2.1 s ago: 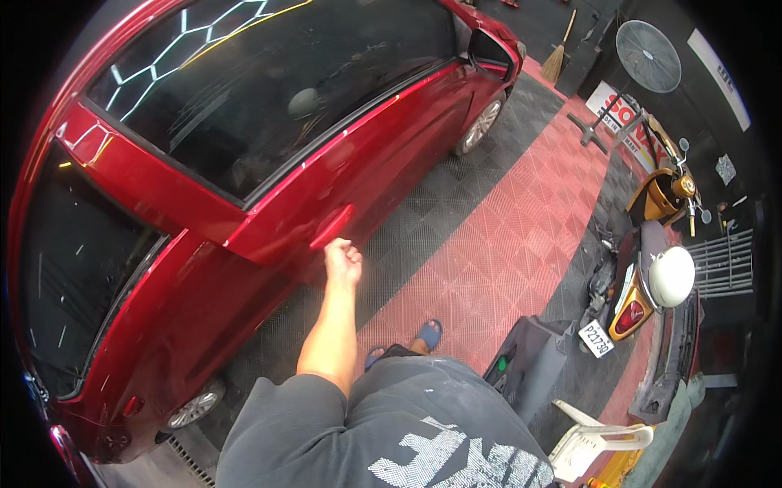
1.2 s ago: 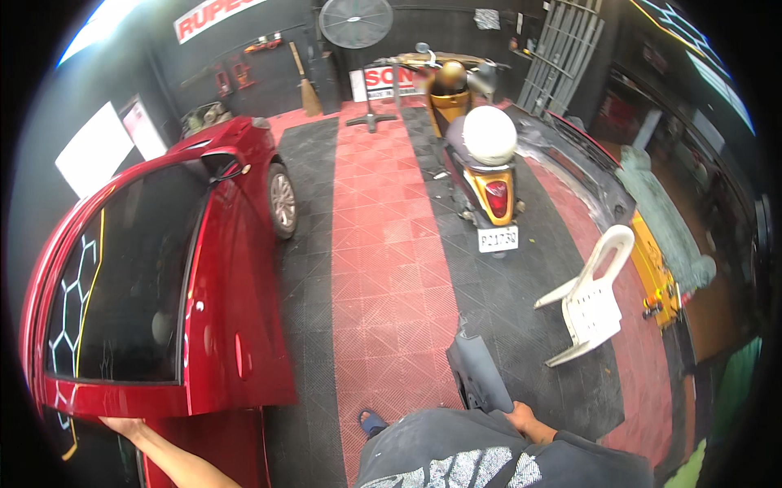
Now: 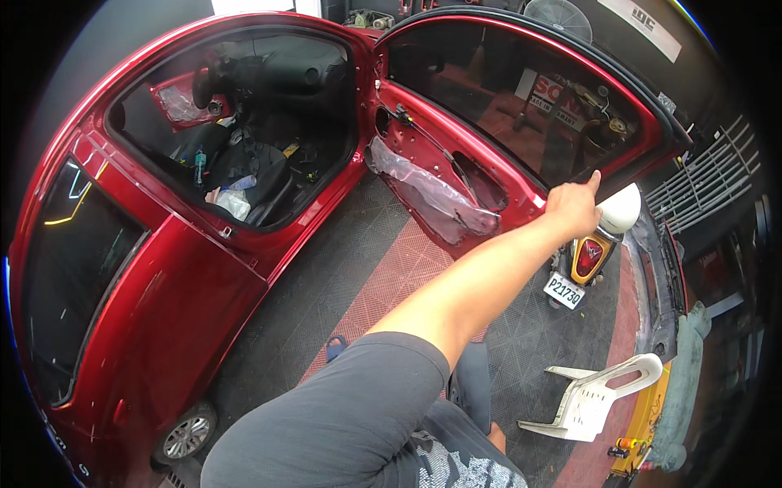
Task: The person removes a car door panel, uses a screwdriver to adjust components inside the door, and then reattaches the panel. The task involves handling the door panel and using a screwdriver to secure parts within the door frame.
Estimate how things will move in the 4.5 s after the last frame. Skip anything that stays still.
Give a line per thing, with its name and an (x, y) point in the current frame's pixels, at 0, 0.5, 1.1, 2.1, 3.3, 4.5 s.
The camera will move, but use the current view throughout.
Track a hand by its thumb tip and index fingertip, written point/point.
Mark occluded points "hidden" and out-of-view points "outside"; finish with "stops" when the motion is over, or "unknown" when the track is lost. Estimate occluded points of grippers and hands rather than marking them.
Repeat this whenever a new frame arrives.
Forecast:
red car door: (477, 137) (466, 151) stops
dark gray door trim panel: (473, 388) (408, 321) (391, 240) (395, 148) (388, 123) (396, 123)
left hand: (598, 211)/(590, 168) (357, 282)/(359, 281) (297, 232)/(301, 233) (329, 146)/(333, 149) (341, 143)/(344, 148) (371, 147)/(371, 153)
right hand: (472, 429)/(485, 430) (424, 359)/(440, 369) (400, 250)/(416, 259) (406, 134)/(409, 149) (390, 118)/(402, 129) (402, 122)/(419, 118)

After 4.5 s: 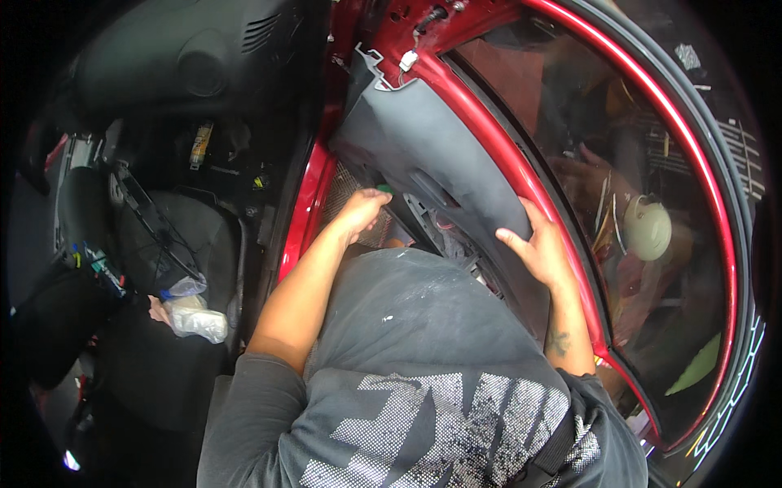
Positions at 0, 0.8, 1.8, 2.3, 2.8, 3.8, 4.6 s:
dark gray door trim panel: (470, 201) (427, 227) (420, 250) (417, 249) (416, 225) (415, 241) (411, 264)
left hand: (391, 196)/(389, 202) (351, 227)/(356, 234) (363, 238)/(365, 239) (361, 243)/(364, 247) (359, 239)/(362, 242) (288, 281)/(295, 276) (283, 355)/(285, 338)
right hand: (498, 234)/(519, 198) (478, 301)/(493, 256) (490, 322)/(499, 279) (488, 323)/(497, 280) (488, 315)/(504, 276) (470, 322)/(489, 311) (440, 296)/(451, 284)

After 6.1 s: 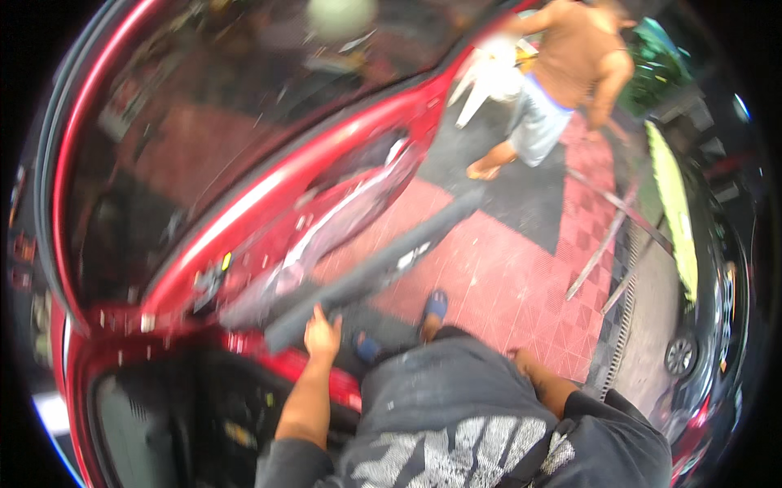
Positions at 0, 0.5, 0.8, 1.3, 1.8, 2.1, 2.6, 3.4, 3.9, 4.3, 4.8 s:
dark gray door trim panel: (373, 268) (390, 300) (394, 300) (423, 268) (387, 241) (383, 240) (374, 238) hidden hidden hidden hidden
left hand: (336, 321)/(318, 309) (362, 346)/(346, 329) (376, 339)/(362, 322) (380, 296)/(359, 286) (326, 266)/(312, 250) (327, 271)/(311, 255) (396, 251)/(392, 252) (500, 184)/(493, 185) (533, 107)/(530, 108) (540, 116)/(541, 118) (542, 111)/(543, 112)
right hand: (501, 359)/(510, 348) (522, 350)/(529, 342) (533, 337)/(539, 332) (504, 354)/(510, 347) (494, 366)/(501, 359) (498, 355)/(502, 349) (685, 220)/(686, 210) (661, 142)/(661, 137) (664, 116)/(670, 111) (675, 84)/(682, 82) (647, 119)/(648, 120)

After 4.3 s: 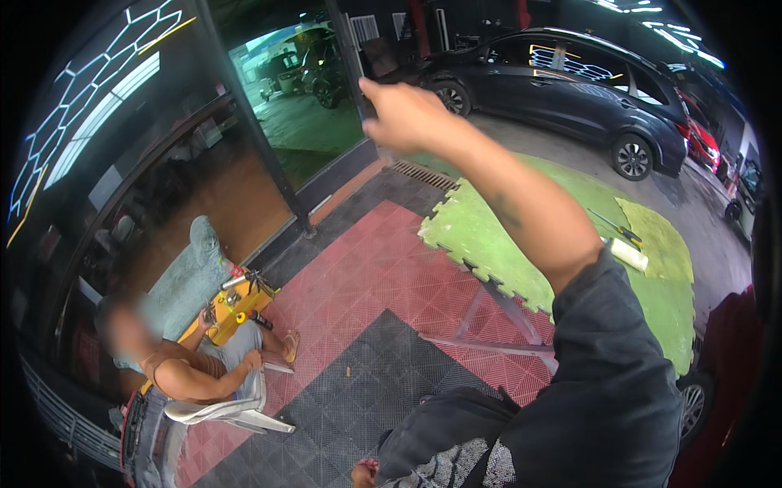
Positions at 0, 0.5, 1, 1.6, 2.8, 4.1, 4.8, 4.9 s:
black and yellow screwdriver: (623, 231) (623, 231) (623, 231) (613, 228) outside hidden hidden hidden
left hand: (364, 460)/(367, 458) (359, 462)/(359, 457) outside outside unknown
right hand: (370, 128)/(367, 81) (460, 353)/(455, 329) (591, 301)/(589, 289) (615, 236)/(620, 228) outside unknown

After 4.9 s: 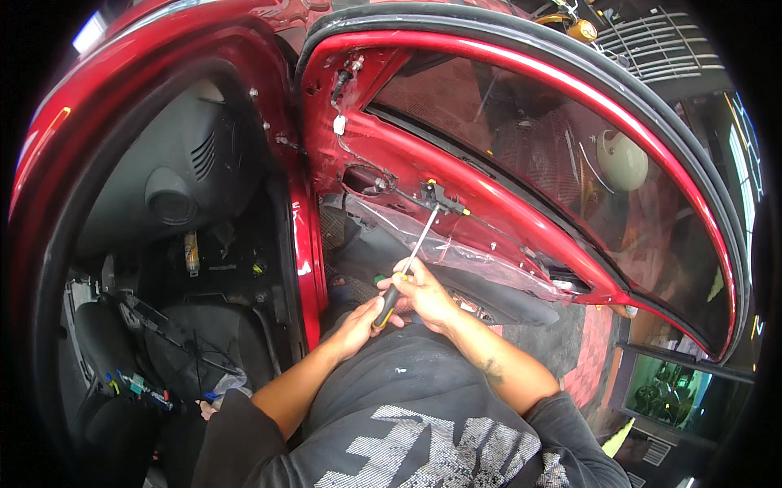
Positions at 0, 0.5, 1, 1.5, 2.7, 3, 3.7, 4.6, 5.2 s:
black and yellow screwdriver: (398, 283) (400, 260) (404, 259) (407, 259) (402, 265) stops
left hand: (380, 297)/(400, 304) (382, 293)/(400, 302) (385, 296)/(405, 301) (400, 308)/(393, 313) (381, 287)/(398, 297) (401, 300)/(387, 299) (381, 279)/(396, 299) (381, 284)/(400, 302) (378, 277)/(398, 298)
right hand: (395, 276)/(395, 270) (395, 265)/(394, 259) (396, 268)/(395, 263) (409, 251)/(405, 236) (414, 231)/(405, 229) (416, 231)/(406, 227) (409, 229)/(403, 228) (414, 234)/(405, 230) (407, 232)/(404, 234)

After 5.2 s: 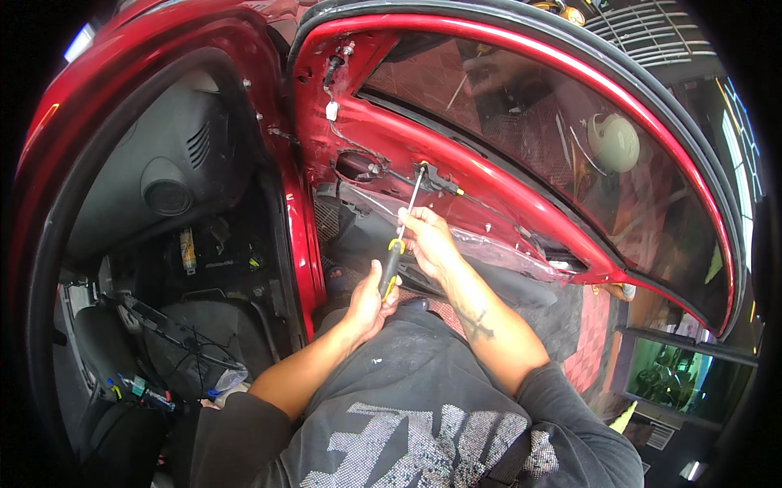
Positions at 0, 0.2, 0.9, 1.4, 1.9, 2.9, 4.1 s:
black and yellow screwdriver: (397, 246) (397, 245) (394, 246) (395, 246) (410, 258) (467, 206) (474, 223)
black inner door handle: (435, 181) (435, 181) (435, 181) (435, 181) (436, 181) (432, 182) (424, 215)
left hand: (373, 260)/(395, 280) (376, 256)/(397, 283) (367, 259)/(392, 286) (378, 251)/(393, 274) (418, 177)/(407, 170) (412, 177)/(405, 174) (367, 220)/(359, 214)
right hand: (401, 213)/(398, 215) (403, 217)/(398, 217) (403, 217)/(400, 216) (400, 216)/(394, 214) (401, 231)/(408, 233) (456, 201)/(465, 199) (456, 226)/(466, 221)

